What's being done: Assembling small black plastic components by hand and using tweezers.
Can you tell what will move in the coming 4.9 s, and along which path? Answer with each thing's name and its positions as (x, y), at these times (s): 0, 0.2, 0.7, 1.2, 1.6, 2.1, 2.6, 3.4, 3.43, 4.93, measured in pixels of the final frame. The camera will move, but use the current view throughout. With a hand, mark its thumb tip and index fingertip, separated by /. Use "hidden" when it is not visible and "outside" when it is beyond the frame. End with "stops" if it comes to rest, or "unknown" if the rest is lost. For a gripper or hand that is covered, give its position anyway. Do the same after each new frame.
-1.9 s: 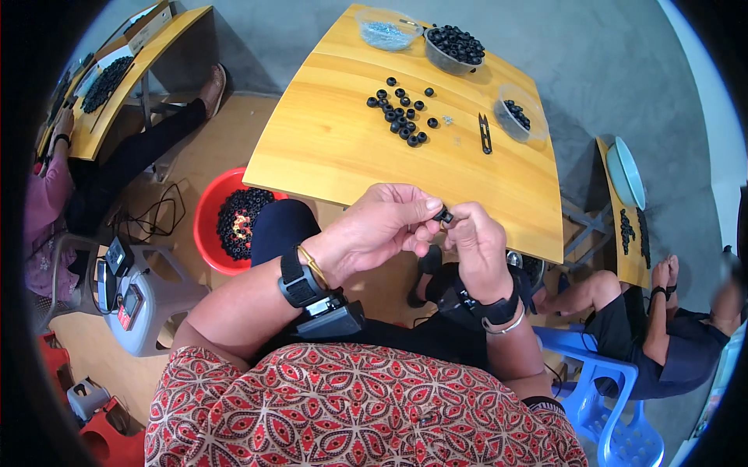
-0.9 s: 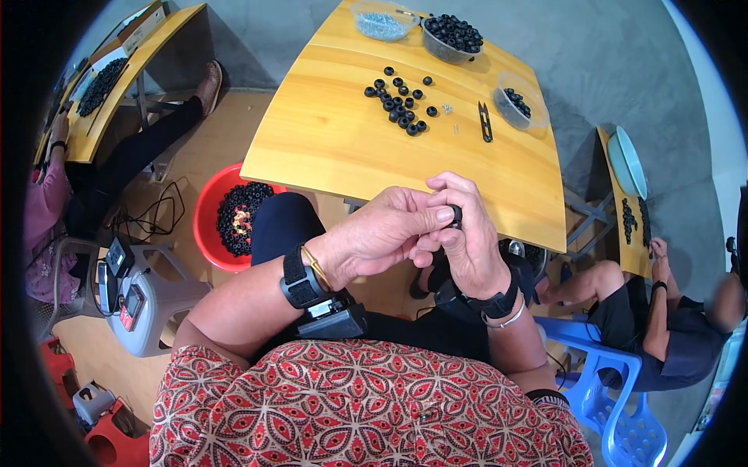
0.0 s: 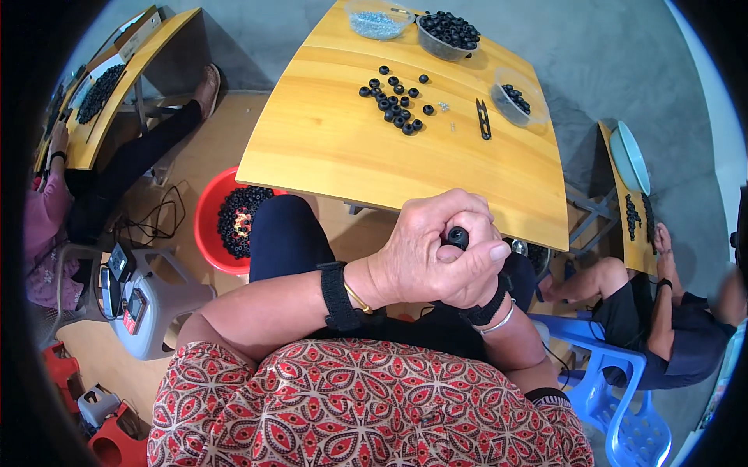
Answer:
black plastic cord stopper with plunger: (457, 238) (450, 240) (477, 209) (454, 205) (476, 227) (490, 234) (550, 112) hidden hidden hidden
left hand: (496, 252)/(490, 219) (487, 248)/(483, 222) (453, 190)/(465, 204) (438, 197)/(453, 198) (466, 222)/(471, 222) (476, 223)/(479, 236) (433, 137)/(435, 142) (422, 133)/(415, 134) (422, 134)/(411, 134) (413, 152)/(420, 148)
right hand: (423, 236)/(441, 211) (417, 236)/(436, 211) (473, 232)/(461, 188) (484, 213)/(473, 202) (483, 232)/(485, 226) (481, 241)/(485, 216) (550, 118)/(554, 106) (501, 210)/(499, 202) (498, 207)/(496, 200) (485, 108)/(489, 97)

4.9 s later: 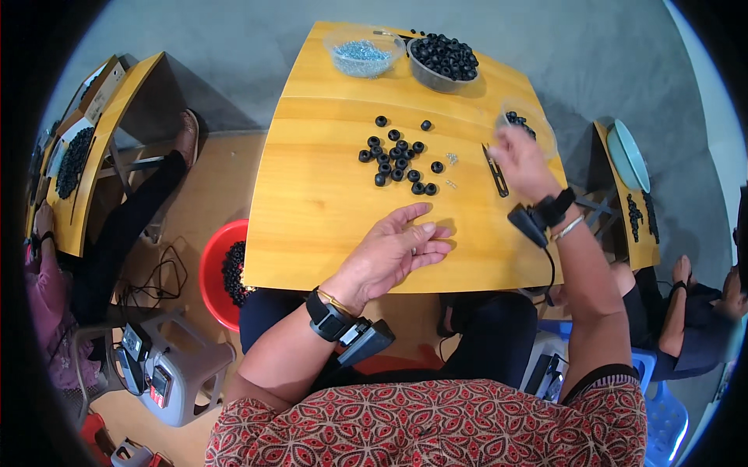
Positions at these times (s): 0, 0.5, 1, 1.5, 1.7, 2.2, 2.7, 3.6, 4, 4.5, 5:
handful of black plastic parts: hidden hidden (449, 56) (442, 55) (444, 59) (446, 104) (441, 127) (441, 127) (432, 124) (422, 123) (422, 123)
left hand: (427, 224)/(431, 209) (430, 232)/(437, 220) (433, 237)/(443, 229) (432, 236)/(444, 230) (432, 235)/(444, 229) (421, 223)/(415, 196) (410, 206)/(394, 182) (410, 206)/(395, 181) (412, 210)/(399, 185) (415, 217)/(401, 191) (417, 224)/(420, 205)
right hand: (493, 148)/(496, 134) (448, 59)/(459, 41) (439, 57)/(450, 48) (438, 59)/(449, 55) (439, 61)/(449, 59) (432, 99)/(441, 103) (440, 97)/(443, 102) (492, 155)/(500, 140) (430, 133)/(442, 102) (429, 97)/(437, 71) (431, 60)/(434, 40)

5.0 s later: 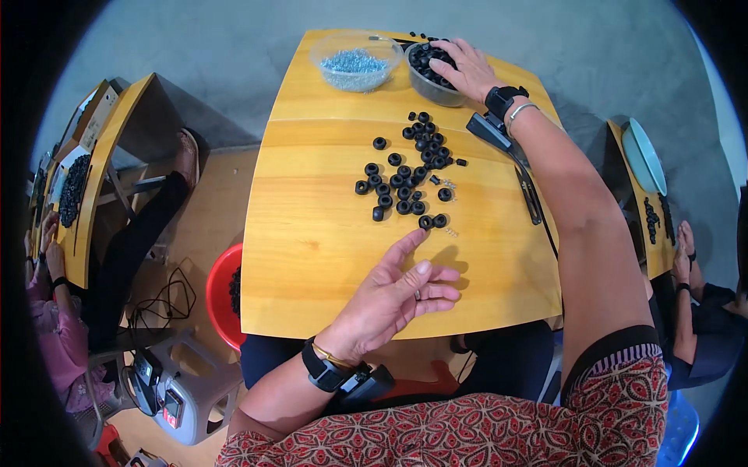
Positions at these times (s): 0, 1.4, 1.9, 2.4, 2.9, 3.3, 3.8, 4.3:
handful of black plastic parts: (444, 61) (447, 96) (427, 128) (431, 132) hidden hidden hidden hidden
left hand: (423, 262)/(427, 235) (407, 242)/(382, 208) (399, 235)/(393, 206) (396, 231)/(397, 206) (400, 237)/(394, 207) (398, 235)/(390, 206) (402, 238)/(387, 209) (401, 239)/(398, 212)
right hand: (433, 66)/(436, 43) (434, 96)/(440, 91) (426, 122)/(425, 109) (489, 146)/(477, 137) (471, 103)/(481, 93) (470, 107)/(478, 97) (424, 133)/(438, 104) (419, 78)/(423, 44)

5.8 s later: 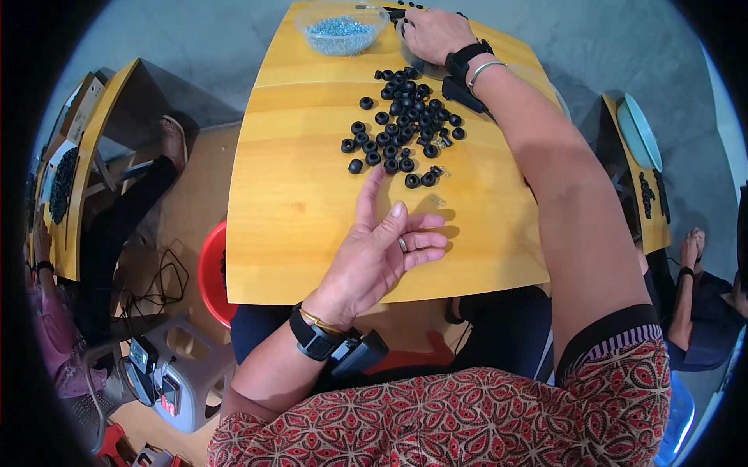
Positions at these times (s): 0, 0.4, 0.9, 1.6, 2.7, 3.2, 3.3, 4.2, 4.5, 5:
handful of black plastic parts: (408, 23) (424, 32) (418, 86) (418, 97) hidden hidden hidden hidden hidden hidden
handful of black plastic parts: hidden hidden hidden hidden (443, 36) (430, 36) (430, 37) (433, 44) (425, 91) (398, 88)
left hand: (399, 207)/(390, 175) (396, 204)/(382, 173) (392, 198)/(376, 169) (389, 193)/(378, 167) (388, 197)/(383, 171) (391, 199)/(388, 173) stops
right hand: outside (389, 4)/(398, 4) (412, 89)/(424, 88) (474, 109)/(472, 98) (431, 36)/(442, 17) (377, 4)/outside (379, 3)/outside (397, 11)/(408, 12) (413, 92)/(426, 93) (412, 86)/(410, 89)

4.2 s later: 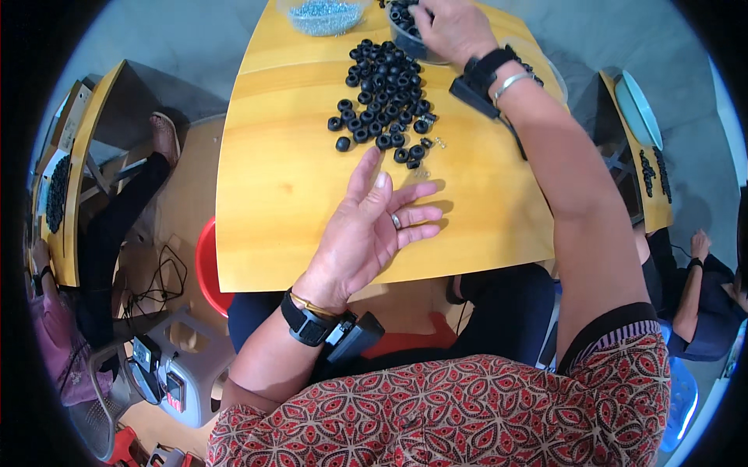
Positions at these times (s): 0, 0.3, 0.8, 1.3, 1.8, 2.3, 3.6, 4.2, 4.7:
handful of black plastic parts: (423, 16) (417, 64) (389, 62) hidden hidden hidden hidden hidden hidden
right hand: outside (405, 66)/(419, 67) (403, 60)/(402, 63) (405, 91)/(427, 62) (395, 60)/(411, 40) (369, 71)/(384, 38) (368, 38)/(352, 28) (372, 29)/(360, 21) (370, 50)/(388, 48)

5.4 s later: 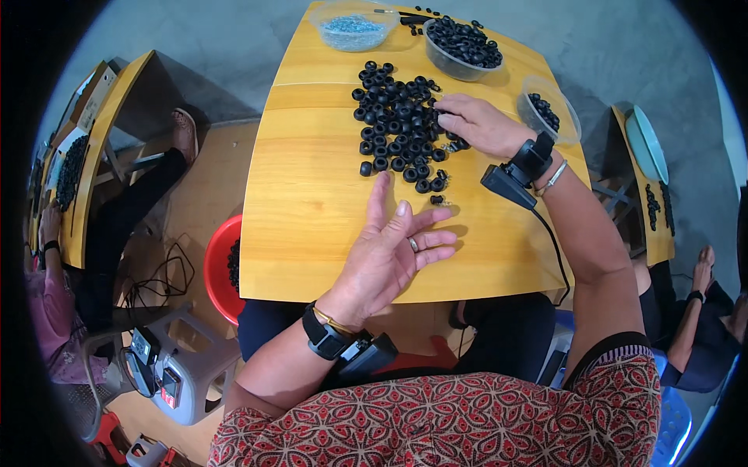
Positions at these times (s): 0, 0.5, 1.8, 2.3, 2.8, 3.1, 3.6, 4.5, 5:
round black plastic shell: (437, 184) (437, 184) (437, 184) (437, 184) (437, 184) (437, 184) (438, 176) (448, 230) (444, 224)
small metal spring: hidden hidden (474, 192) (457, 212) (456, 192) (455, 179) (464, 188) (484, 210) (503, 217)
left hand: (402, 203)/(393, 173) (402, 205)/(403, 180) (404, 196)/(413, 181) (437, 225)/(457, 240) (439, 225)/(456, 231) (438, 225)/(456, 230) (436, 225)/(456, 229) (430, 223)/(457, 210) (433, 222)/(443, 198)
right hand: (444, 117)/(442, 108) (439, 91)/(424, 77) (490, 149)/(487, 131) (463, 207)/(462, 197) (483, 187)/(474, 184) (464, 172)/(459, 168) (447, 180)/(450, 169) (499, 191)/(491, 192) (500, 208)/(496, 191)

